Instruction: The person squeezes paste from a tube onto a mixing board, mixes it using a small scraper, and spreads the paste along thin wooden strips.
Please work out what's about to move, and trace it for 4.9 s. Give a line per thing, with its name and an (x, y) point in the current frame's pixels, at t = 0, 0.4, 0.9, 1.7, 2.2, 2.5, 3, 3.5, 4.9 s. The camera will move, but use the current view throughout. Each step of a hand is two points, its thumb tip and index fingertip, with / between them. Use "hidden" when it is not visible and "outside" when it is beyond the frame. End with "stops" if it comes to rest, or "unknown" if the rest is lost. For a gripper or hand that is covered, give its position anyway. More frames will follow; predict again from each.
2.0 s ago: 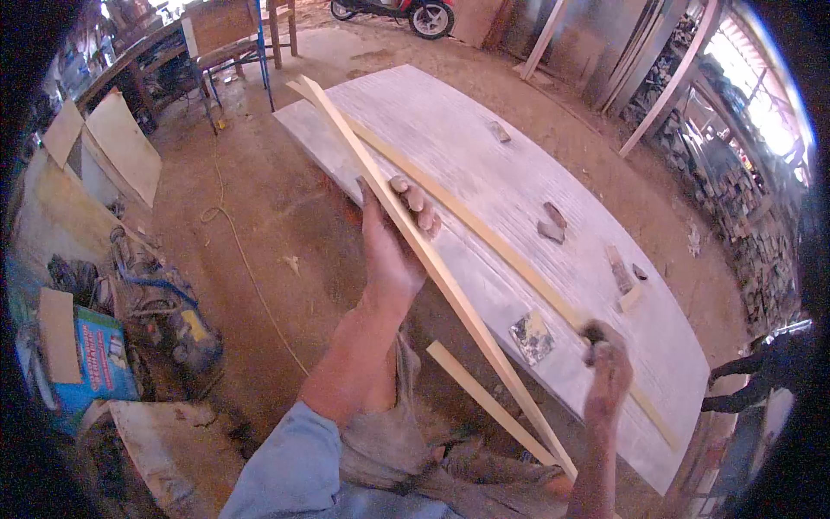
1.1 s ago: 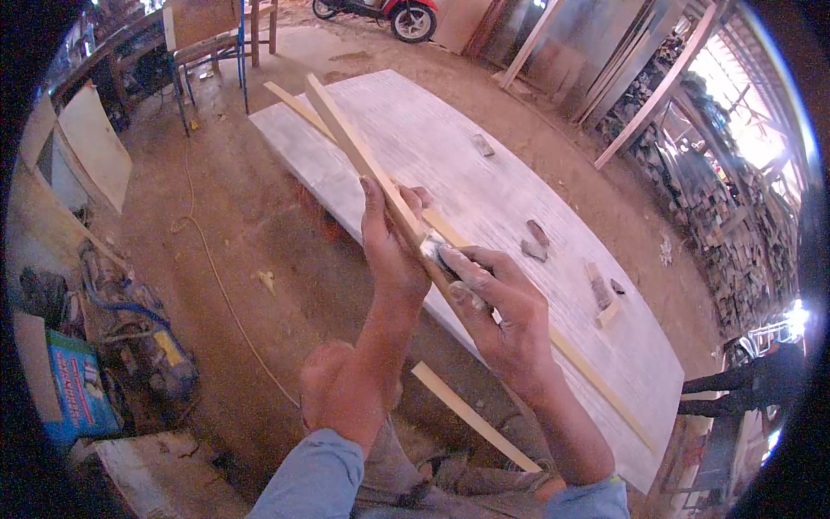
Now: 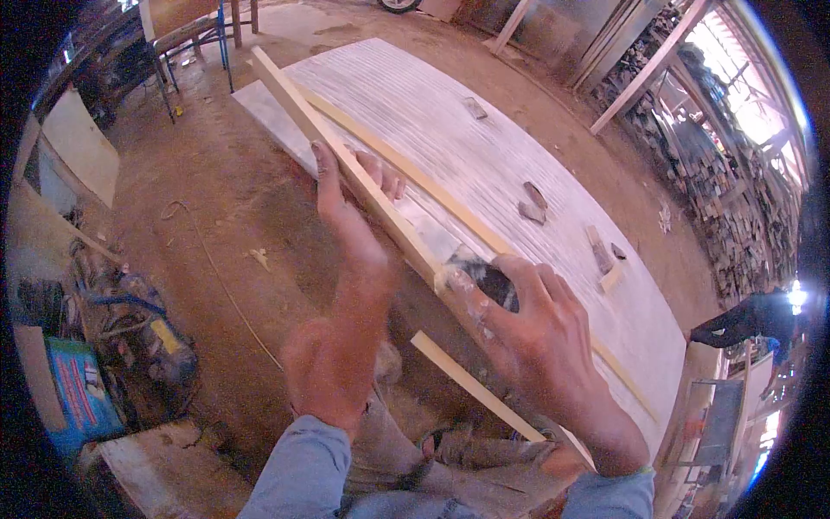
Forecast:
thin wooden strip: (418, 257) (440, 280) (437, 285) (457, 313) (461, 338) (509, 365) (513, 358) (443, 386) (551, 451)
small scraper with dark handle: (480, 279) (485, 322) (512, 311) (543, 369) (581, 393) (583, 389) (598, 385) (569, 432) (607, 460)
left hand: (311, 148)/(356, 170) (311, 147)/(353, 163) (304, 148)/(347, 163) (319, 153)/(350, 165) (317, 151)/(350, 160) (293, 161)/(354, 160) (307, 145)/(346, 123) (273, 157)/(281, 146) (585, 475)/(589, 466)
right hand: (489, 321)/(459, 282) (499, 355)/(486, 314) (516, 350)/(495, 311) (550, 401)/(530, 373) (583, 423)/(576, 398) (589, 407)/(584, 383) (602, 398)/(599, 376) (577, 454)/(573, 425) (604, 467)/(610, 458)

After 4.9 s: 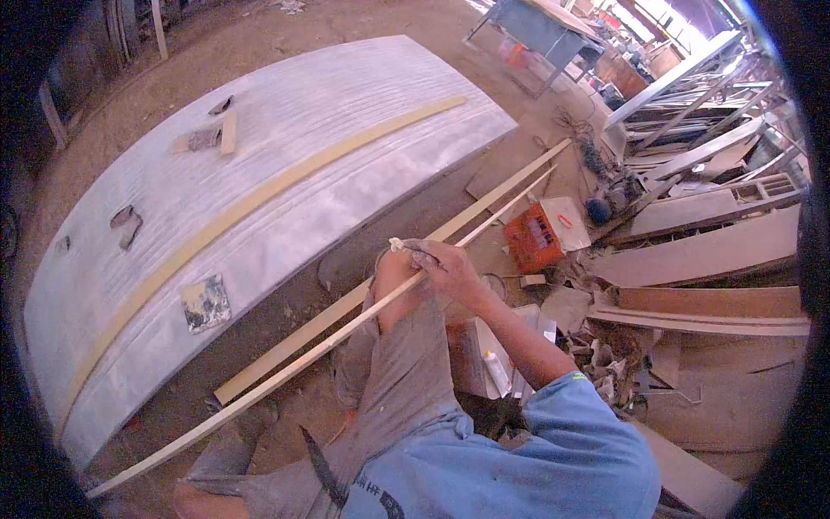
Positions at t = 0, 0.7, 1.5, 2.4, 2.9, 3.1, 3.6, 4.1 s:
thin wooden strip: (357, 323) (305, 345) (326, 359) (374, 339) (376, 342) (343, 321) (291, 319) (272, 354)
small scraper with dark handle: (412, 248) (298, 266) (471, 226) (448, 242) (448, 250) (427, 201) (437, 206) (431, 225)
left hand: (435, 266)/(429, 250) (181, 447)/(174, 437) (113, 480)/(107, 464) (132, 419)/(131, 409) (142, 397)/(141, 390) (144, 400)/(144, 393) (156, 407)/(156, 399) (169, 401)/(170, 393)
right hand: (420, 257)/(412, 240) (303, 288)/(292, 263) (471, 233)/(466, 227) (454, 247)/(454, 230) (453, 259)/(456, 238) (432, 218)/(431, 201) (438, 217)/(433, 207) (431, 237)/(429, 233)

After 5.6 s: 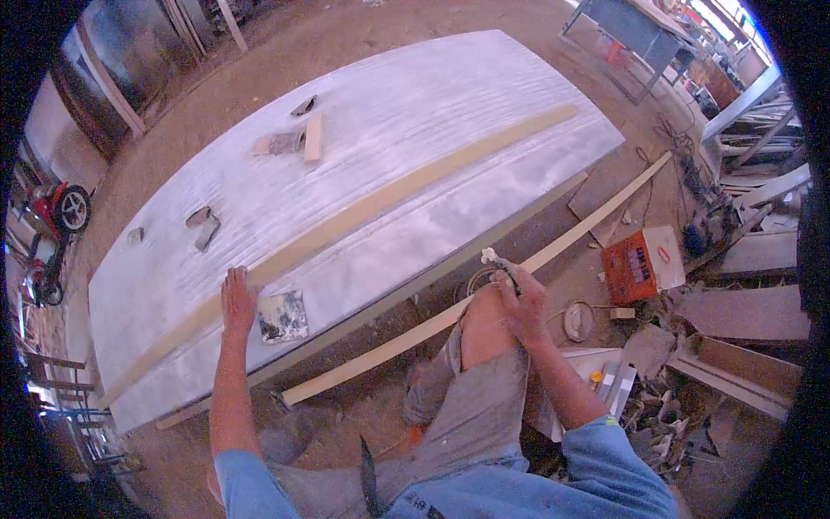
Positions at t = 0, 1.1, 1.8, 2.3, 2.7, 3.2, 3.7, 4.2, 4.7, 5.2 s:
thin wooden strip: (311, 241) (290, 414) (321, 497) (387, 454) (205, 459) hidden (131, 512) (134, 514) (141, 507) (145, 507)
small scraper with dark handle: (499, 265) (388, 328) (376, 398) (396, 395) (456, 334) (242, 411) (216, 442) (204, 447) (236, 441) (254, 445)
left hand: (256, 289)/(241, 269) (260, 398)/(245, 404) (157, 447)/(157, 433) (160, 425)/(158, 417) (123, 448)/(134, 437) (136, 446)/(149, 433) (141, 455)/(152, 443) stops
right hand: (501, 277)/(502, 264) (404, 338)/(398, 316) (381, 410)/(379, 390) (407, 402)/(412, 396) (460, 338)/(461, 327) (253, 418)/(243, 404) (230, 445)/(214, 437) (220, 457)/(205, 451) (256, 453)/(237, 447) (272, 451)/(254, 445)

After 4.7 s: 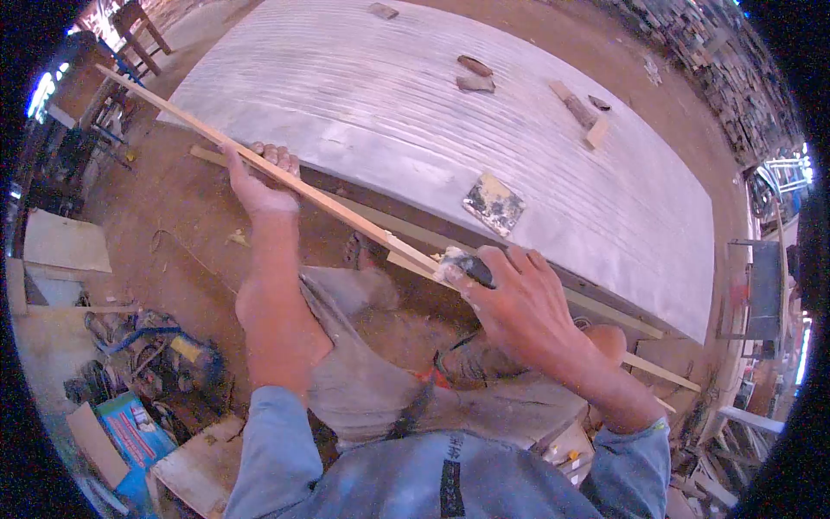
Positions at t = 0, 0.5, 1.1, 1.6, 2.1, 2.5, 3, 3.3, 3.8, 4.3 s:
thin wooden strip: (376, 234) (389, 240) (374, 230) (391, 243) (428, 270) (449, 288) (463, 297) stops
small scraper with dark handle: (467, 269) (478, 290) (416, 234) (479, 274) (532, 307) (565, 331) (558, 338) (571, 324) (569, 337) (557, 322)
left hand: (222, 144)/(258, 154) (223, 143)/(263, 152) (222, 143)/(262, 151) (226, 147)/(263, 156) (237, 142)/(272, 152) (244, 144)/(278, 156) (249, 139)/(281, 150) (237, 143)/(276, 147) (244, 143)/(276, 148) (248, 143)/(281, 151)
right hand: (482, 300)/(456, 273) (499, 312)/(479, 289) (433, 267)/(405, 237) (496, 307)/(469, 277) (544, 334)/(524, 310) (571, 358)/(555, 338) (571, 353)/(561, 335) (577, 344)/(565, 324) (575, 364)/(559, 341) (566, 349)/(551, 328)

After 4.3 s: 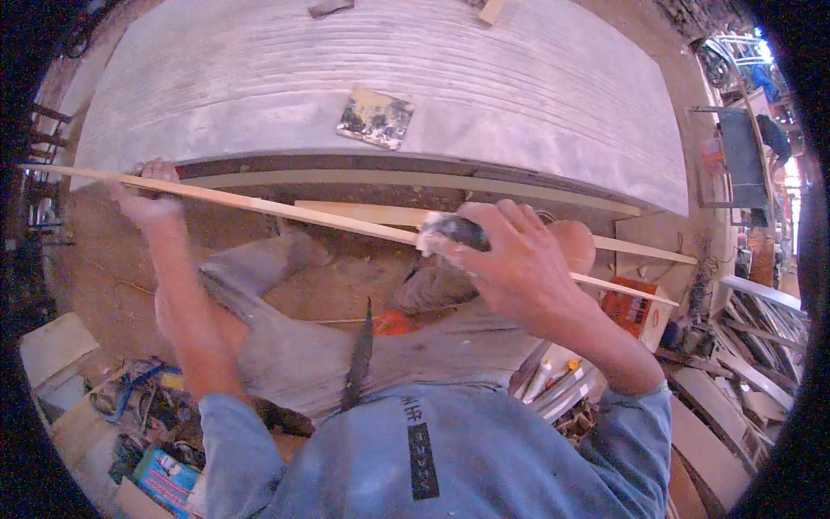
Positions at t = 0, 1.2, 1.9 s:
thin wooden strip: (363, 227) (156, 197) (202, 198)
small scraper with dark handle: (453, 232) (510, 239) (237, 211)
left hand: (110, 181)/(139, 170) (83, 215)/(110, 177) (100, 195)/(133, 184)
right hand: (479, 263)/(445, 242) (498, 255)/(504, 213) (254, 226)/(235, 200)

